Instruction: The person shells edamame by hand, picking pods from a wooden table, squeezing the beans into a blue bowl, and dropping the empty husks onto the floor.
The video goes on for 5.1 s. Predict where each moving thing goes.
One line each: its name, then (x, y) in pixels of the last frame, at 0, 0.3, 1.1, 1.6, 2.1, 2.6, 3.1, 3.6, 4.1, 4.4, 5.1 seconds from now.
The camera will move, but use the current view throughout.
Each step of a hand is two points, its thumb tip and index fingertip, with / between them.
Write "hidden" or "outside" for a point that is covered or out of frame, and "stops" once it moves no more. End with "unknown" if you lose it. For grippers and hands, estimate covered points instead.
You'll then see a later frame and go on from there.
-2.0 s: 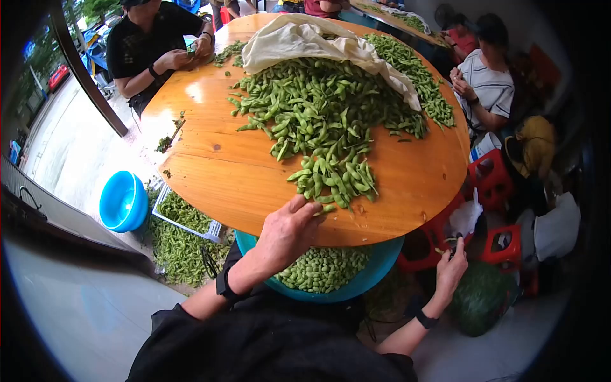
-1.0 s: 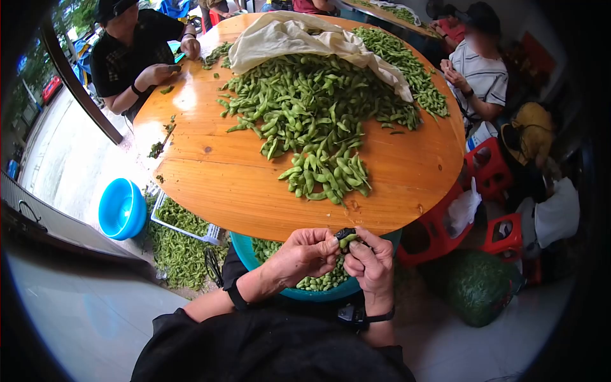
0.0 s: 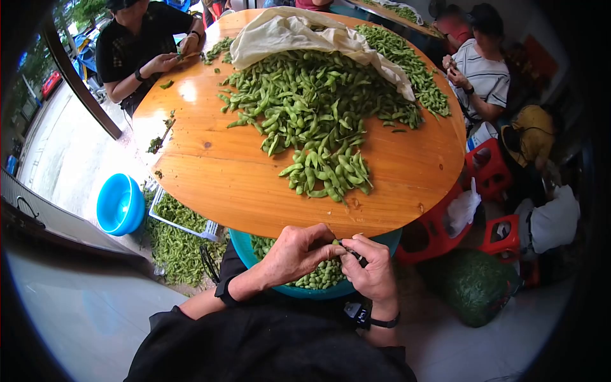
small black shelling tool: (356, 255) (347, 243) (341, 231) (339, 232) (436, 254) (354, 215) (453, 238) (345, 219) (342, 223) (346, 224) (349, 239)
green edamame pod: (338, 244) (337, 232) (334, 226) (329, 231) hidden hidden hidden hidden hidden hidden hidden
green edamame pod: hidden hidden hidden hidden hidden hidden hidden (334, 214) (340, 224) (345, 234) (337, 234)
left hand: (340, 252)/(332, 244) (334, 236)/(337, 229) (326, 226)/(337, 222) (324, 234)/(337, 227) (314, 197)/(317, 188) (331, 224)/(330, 219) (336, 199)/(318, 195) (319, 222)/(319, 218) (324, 226)/(322, 223) (333, 231)/(334, 242) (329, 234)/(329, 251)
right hand: (343, 255)/(341, 247) (343, 242)/(345, 231) (336, 239)/(340, 225) (337, 241)/(338, 232) (434, 251)/(442, 240) (343, 223)/(347, 210) (450, 233)/(460, 232) (344, 226)/(337, 214) (346, 233)/(339, 227) (355, 234)/(345, 226) (342, 244)/(341, 236)

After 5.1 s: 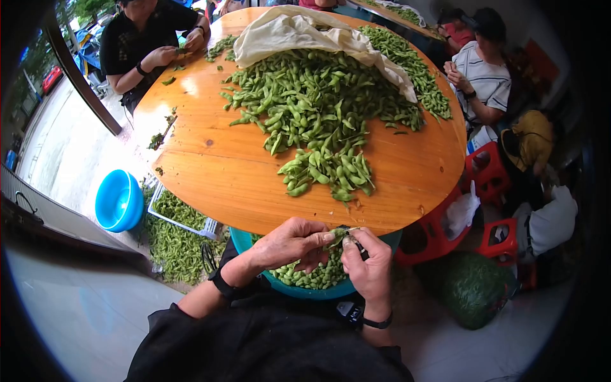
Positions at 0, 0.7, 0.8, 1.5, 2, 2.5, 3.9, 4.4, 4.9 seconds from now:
small black shelling tool: (351, 239) (348, 233) (351, 233) (435, 249) (419, 239) (379, 213) (362, 231) (356, 230) (368, 226)
green edamame pod: (339, 234) (339, 237) (339, 236) (430, 236) hidden hidden hidden hidden hidden
green edamame pod: hidden hidden hidden hidden hidden hidden (353, 235) (349, 242) (367, 236)
left hand: (332, 234)/(331, 251) (330, 236)/(345, 236) (329, 236)/(344, 236) (340, 261)/(355, 250) (345, 208)/(351, 199) (353, 208)/(358, 198) (348, 234)/(340, 225) (345, 233)/(340, 247) (343, 237)/(348, 237)
right hand: (344, 244)/(343, 236) (350, 242)/(352, 233) (351, 242)/(352, 234) (435, 244)/(441, 235) (419, 242)/(421, 231) (375, 221)/(380, 205) (359, 241)/(359, 233) (362, 238)/(355, 228) (377, 233)/(371, 221)

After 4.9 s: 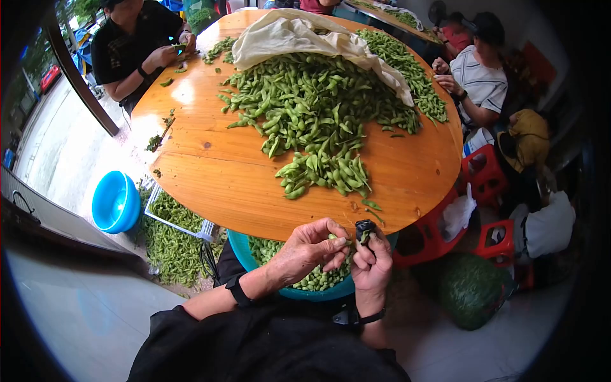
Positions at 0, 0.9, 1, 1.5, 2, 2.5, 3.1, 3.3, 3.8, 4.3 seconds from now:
small black shelling tool: (365, 228) (351, 237) (349, 235) (360, 236) (361, 237) (384, 231) (371, 233) (371, 234) (358, 235) (357, 240)
green edamame pod: (364, 239) (339, 248) (337, 250) (343, 252) (343, 251) (374, 225) (362, 227) (356, 224) (354, 238) (355, 249)
left hand: (341, 239)/(345, 240) (334, 238)/(335, 243) (332, 236)/(333, 241) (327, 245)/(335, 245) (342, 254)/(349, 262) (365, 231)/(365, 224) (356, 235)/(353, 237) (347, 233)/(342, 234) (347, 242)/(343, 246) (342, 246)/(345, 249)
right hand: (374, 235)/(367, 224) (343, 249)/(344, 240) (343, 243)/(346, 237) (355, 244)/(355, 232) (359, 245)/(357, 233) (388, 237)/(383, 229) (371, 242)/(364, 231) (369, 240)/(368, 232) (364, 243)/(358, 233) (364, 249)/(358, 240)

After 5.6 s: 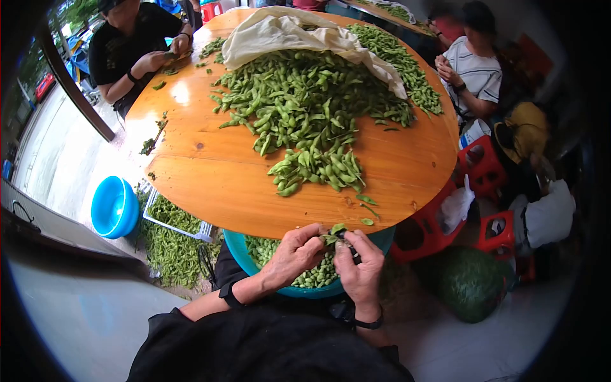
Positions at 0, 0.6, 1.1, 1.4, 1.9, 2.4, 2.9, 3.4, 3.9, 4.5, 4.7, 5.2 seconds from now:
small black shelling tool: (347, 243) (361, 225) (370, 233) (368, 210) (374, 218) (450, 217) (341, 207) (336, 219) (333, 226) (335, 228) (332, 230) (356, 232)
green edamame pod: (333, 234) (350, 222) hidden hidden hidden hidden hidden hidden hidden hidden hidden hidden
green husk scraps: (367, 201) (367, 201) (371, 195) (374, 191) (348, 227) hidden hidden hidden hidden hidden hidden hidden
green edamame pod: hidden hidden hidden hidden hidden hidden (339, 205) (336, 224) (327, 234) (326, 230) (322, 231) (343, 240)
left hand: (321, 242)/(330, 245) (337, 229)/(341, 222) (367, 197)/(366, 194) (367, 190)/(368, 186) (345, 185)/(356, 177) (323, 181)/(332, 173) (328, 211)/(327, 207) (322, 230)/(321, 229) (330, 244)/(317, 247) (324, 233)/(327, 239) (325, 235)/(332, 236) (324, 247)/(335, 246)
right hand: (338, 246)/(340, 239) (358, 223)/(358, 214) (365, 228)/(364, 218) (369, 216)/(368, 206) (377, 227)/(375, 215) (447, 215)/(453, 213) (347, 212)/(338, 203) (342, 229)/(334, 213) (337, 238)/(335, 229) (337, 239)/(336, 225) (334, 242)/(333, 229) (359, 242)/(360, 236)

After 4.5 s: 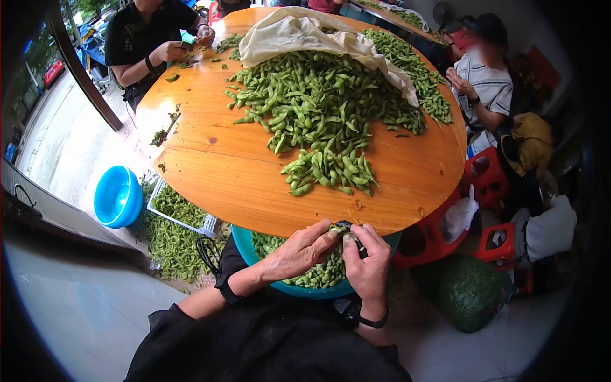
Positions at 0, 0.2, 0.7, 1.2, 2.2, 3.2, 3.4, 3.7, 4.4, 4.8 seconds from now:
small black shelling tool: (347, 229) (344, 232) (366, 235) (418, 238) (350, 232) (432, 259) (426, 260) (422, 263) (434, 260) (422, 247)
green edamame pod: (337, 231) (333, 232) (353, 242) hidden hidden hidden hidden hidden hidden hidden
left hand: (335, 234)/(338, 240) (337, 236)/(342, 238) (334, 248)/(345, 248) (339, 196)/(345, 186) (338, 237)/(337, 248) (344, 268)/(354, 264) (354, 227)/(367, 222) (352, 219)/(366, 217) (391, 298)/(404, 281) (297, 193)/(301, 183)
right hand: (348, 240)/(347, 227) (345, 243)/(345, 231) (368, 244)/(369, 238) (419, 243)/(422, 229) (351, 244)/(346, 233) (432, 264)/(438, 251) (425, 265)/(429, 254) (422, 269)/(426, 258) (434, 261)/(438, 252) (422, 250)/(426, 239)

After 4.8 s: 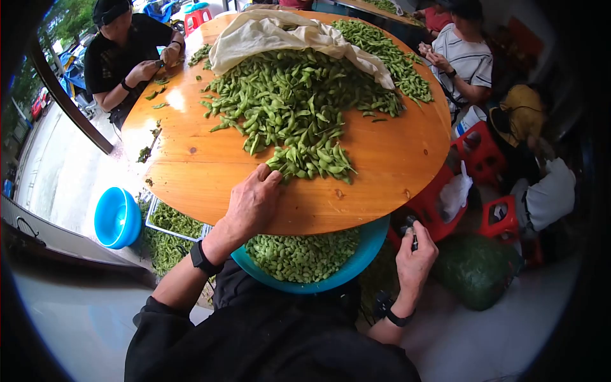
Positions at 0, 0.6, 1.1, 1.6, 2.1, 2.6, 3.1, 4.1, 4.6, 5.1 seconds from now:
small black shelling tool: (411, 229) (309, 204) (303, 205) (307, 214) (323, 235) (314, 225) (309, 222) (408, 232) (306, 202) (308, 208)
green edamame pod: (281, 186) (285, 186) (301, 209) (308, 219) (310, 222) (310, 223) (301, 224) hidden hidden hidden
green edamame pod: hidden hidden hidden hidden hidden hidden hidden hidden (296, 198) (308, 212)
left hand: (275, 190)/(278, 180) (273, 192)/(273, 188) (293, 215)/(290, 214) (298, 223)/(298, 227) (309, 227)/(302, 221) (301, 224)/(312, 215) (293, 232)/(309, 218) (270, 191)/(268, 180) (286, 201)/(289, 208) (297, 214)/(295, 222)
right hand: (411, 232)/(414, 221) (312, 212)/(308, 200) (307, 217)/(301, 204) (314, 226)/(307, 215) (314, 234)/(312, 225) (313, 232)/(315, 221) (308, 237)/(309, 224) (409, 231)/(413, 220) (308, 212)/(302, 202) (317, 217)/(306, 210)

